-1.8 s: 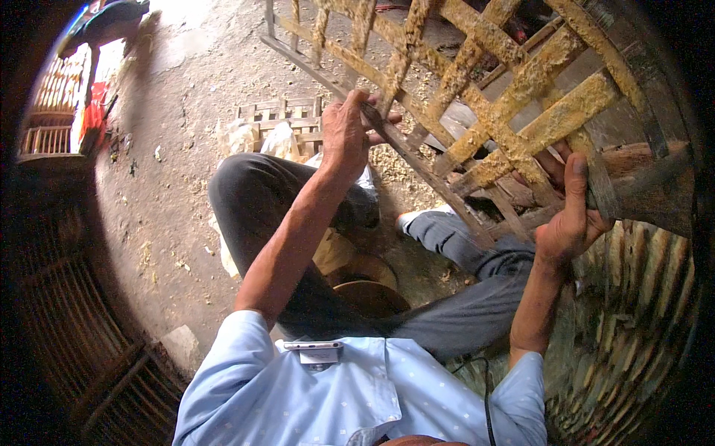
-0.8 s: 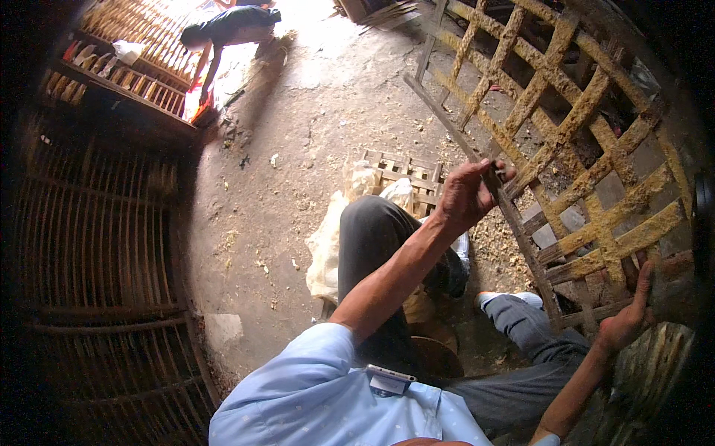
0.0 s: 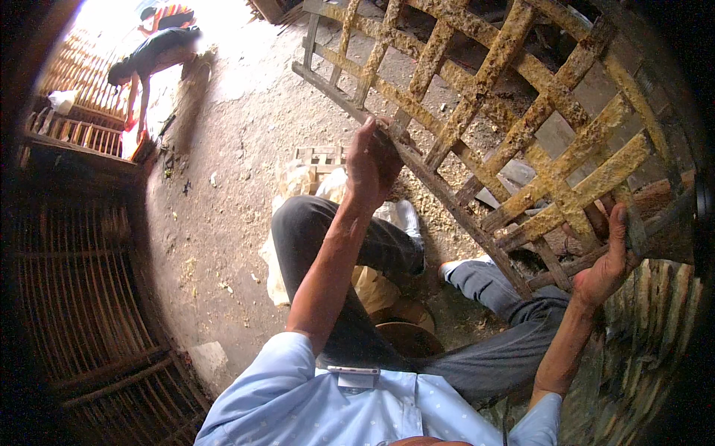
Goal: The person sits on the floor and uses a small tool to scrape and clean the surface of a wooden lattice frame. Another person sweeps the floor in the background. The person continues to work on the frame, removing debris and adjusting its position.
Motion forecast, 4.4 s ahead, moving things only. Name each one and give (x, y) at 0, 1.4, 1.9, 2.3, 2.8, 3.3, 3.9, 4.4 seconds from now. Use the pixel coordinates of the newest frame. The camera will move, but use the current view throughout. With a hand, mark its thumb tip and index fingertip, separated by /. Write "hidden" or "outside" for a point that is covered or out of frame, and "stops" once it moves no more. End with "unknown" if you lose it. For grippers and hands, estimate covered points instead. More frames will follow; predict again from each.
woven bamboo lattice frame: (492, 98) (484, 97) (494, 87) (489, 89) (489, 88) (492, 96) (484, 99) (505, 90)
left hand: (370, 121)/(391, 121) (374, 124)/(385, 132) (397, 136)/(401, 136) (386, 133)/(393, 138) (403, 140)/(402, 130) (405, 144)/(408, 148) (383, 129)/(393, 134) (433, 159)/(440, 157)
right hand: (623, 218)/(620, 198) (602, 223)/(602, 209) (605, 215)/(616, 201) (602, 214)/(612, 198) (602, 218)/(614, 206) (588, 223)/(595, 209) (594, 219)/(606, 207) (614, 212)/(610, 197)

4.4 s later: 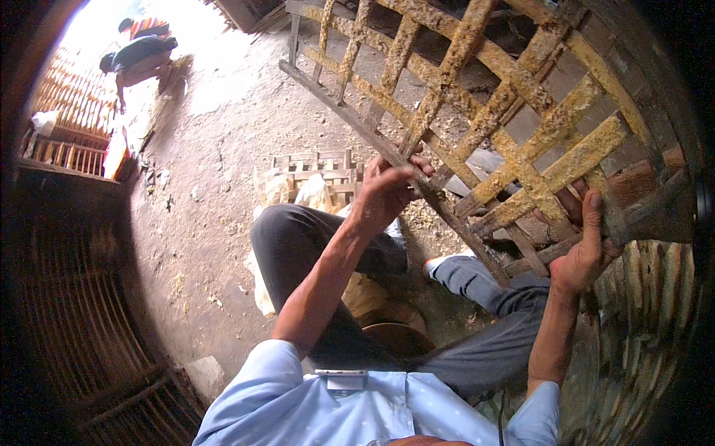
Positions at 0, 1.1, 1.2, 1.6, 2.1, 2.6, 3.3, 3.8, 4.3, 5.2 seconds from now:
woven bamboo lattice frame: (471, 84) (472, 111) (470, 110) (466, 109) (467, 110) (469, 104) (471, 120) (470, 122) (472, 119) (483, 109)
left hand: (403, 159)/(411, 156) (440, 191)/(424, 162) (440, 192)/(420, 158) (446, 197)/(430, 170) (447, 194)/(444, 186) (431, 186)/(440, 187) (442, 194)/(442, 180) (451, 204)/(451, 188) (422, 181)/(447, 175) (420, 182)/(438, 164)
right hand: (593, 196)/(588, 182) (574, 197)/(564, 182) (573, 198)/(565, 182) (563, 196)/(554, 184) (567, 195)/(560, 182) (594, 191)/(567, 183) (606, 195)/(584, 184) (598, 193)/(577, 184) (607, 196)/(600, 183) (623, 202)/(617, 181)

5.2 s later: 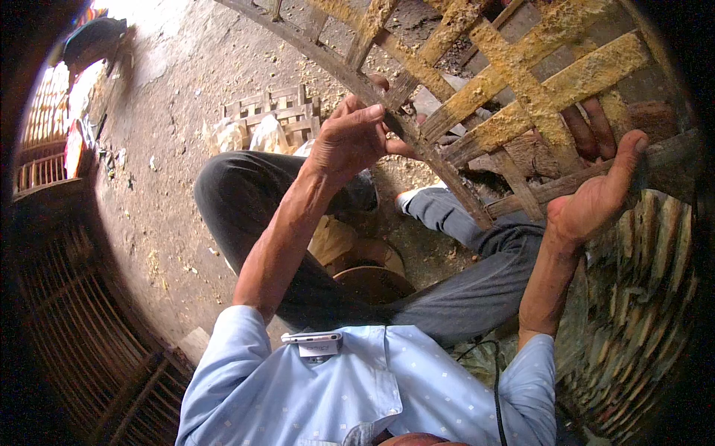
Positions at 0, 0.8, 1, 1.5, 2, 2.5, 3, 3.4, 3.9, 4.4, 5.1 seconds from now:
woven bamboo lattice frame: (452, 17) (460, 20) (436, 26) (459, 17) (451, 30) (454, 27) (454, 28) (457, 25) (459, 23) (436, 29) (453, 22)
left hand: (376, 106)/(399, 85) (380, 96)/(394, 84) (381, 94)/(379, 93) (410, 109)/(410, 106) (417, 127)/(416, 117) (406, 122)/(423, 114) (422, 141)/(424, 126) (408, 138)/(413, 114) (418, 132)/(433, 125) (408, 120)/(414, 139) (410, 132)/(422, 114)
right hand: (631, 145)/(620, 121) (633, 136)/(602, 109) (612, 128)/(583, 107) (622, 127)/(590, 103) (606, 119)/(572, 102) (618, 122)/(596, 97) (621, 125)/(588, 102) (627, 127)/(590, 100) (630, 132)/(590, 103) (602, 125)/(565, 107) (618, 124)/(589, 98)

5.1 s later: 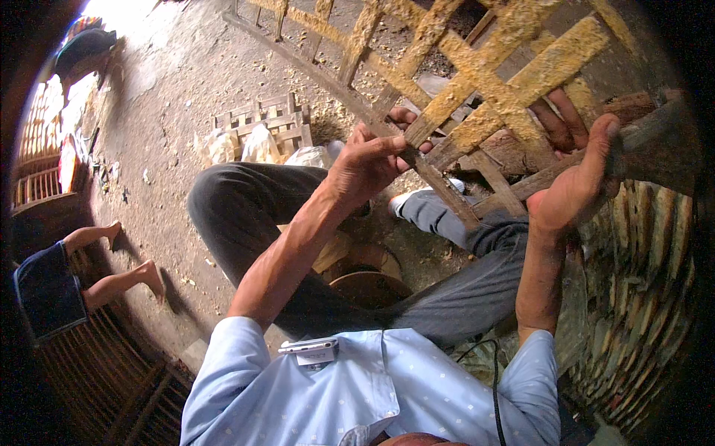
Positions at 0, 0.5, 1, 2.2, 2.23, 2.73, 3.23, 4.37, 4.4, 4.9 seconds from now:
woven bamboo lattice frame: (436, 25) (435, 24) (431, 28) (426, 29) (427, 29) outside outside outside outside outside
left hand: (398, 137)/(408, 118) (410, 151)/(414, 134) (419, 148)/(406, 125) (442, 176)/(445, 166) (440, 173)/(445, 163) (371, 113)/(393, 85) (236, 55)/(271, 37) (327, 65)/(322, 17) (322, 68)/(317, 21) (286, 78)/(302, 60)
right hand: (606, 116)/(576, 92) (606, 111)/(566, 94) (596, 106)/(552, 96) (589, 107)/(545, 96) (590, 105)/(545, 95) (605, 117)/(588, 89) (572, 121)/(492, 69) (505, 91)/(491, 84) (502, 93)/(494, 87) (460, 128)/(447, 90)

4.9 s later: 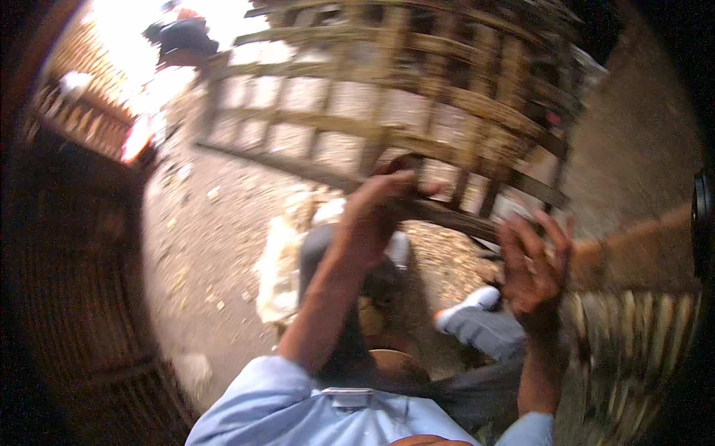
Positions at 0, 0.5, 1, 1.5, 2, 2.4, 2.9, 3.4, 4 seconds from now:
woven bamboo lattice frame: (408, 95) (392, 76) (387, 74) (441, 104) (451, 91) (494, 93) (521, 139) (510, 139) (506, 138)
left hand: (408, 187)/(417, 173) (414, 177)/(425, 157) (419, 182)/(426, 155) (420, 187)/(440, 193) (438, 195)/(444, 179) (489, 241)/(481, 209) (467, 239)/(476, 227) (463, 236)/(465, 233) (456, 254)/(480, 235)
right hand: (510, 252)/(508, 226) (502, 259)/(494, 229) (508, 250)/(509, 228) (601, 221)/(591, 199) (593, 242)/(592, 202) (592, 245)/(595, 214) (610, 233)/(585, 206) (594, 240)/(571, 212) (611, 251)/(586, 215)

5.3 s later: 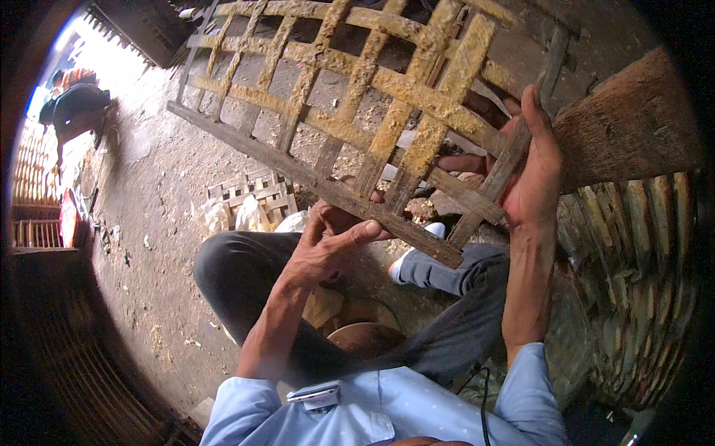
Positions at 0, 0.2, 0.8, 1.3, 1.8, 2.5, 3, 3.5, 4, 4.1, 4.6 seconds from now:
woven bamboo lattice frame: (363, 78) (372, 70) (349, 73) (347, 73) (340, 70) (314, 71) (289, 60) (317, 56) (310, 61) (310, 59) (302, 85)
left hand: (374, 225)/(377, 198) (380, 227)/(381, 198) (391, 209)/(376, 191) (337, 180)/(341, 177) (308, 166)/(314, 165) (263, 156)/(270, 158) (223, 161)/(239, 151) (234, 168)/(230, 143) (213, 161)/(231, 154) (216, 163)/(238, 157) (194, 178)/(210, 166)
right hand: (532, 86)/(484, 79) (538, 99)/(502, 91) (511, 127)/(484, 115) (521, 139)/(495, 129) (535, 174)/(534, 135) (555, 188)/(551, 145) (549, 193)/(561, 130) (552, 165)/(552, 131) (548, 175)/(552, 142) (545, 175)/(552, 143) (560, 184)/(560, 160)

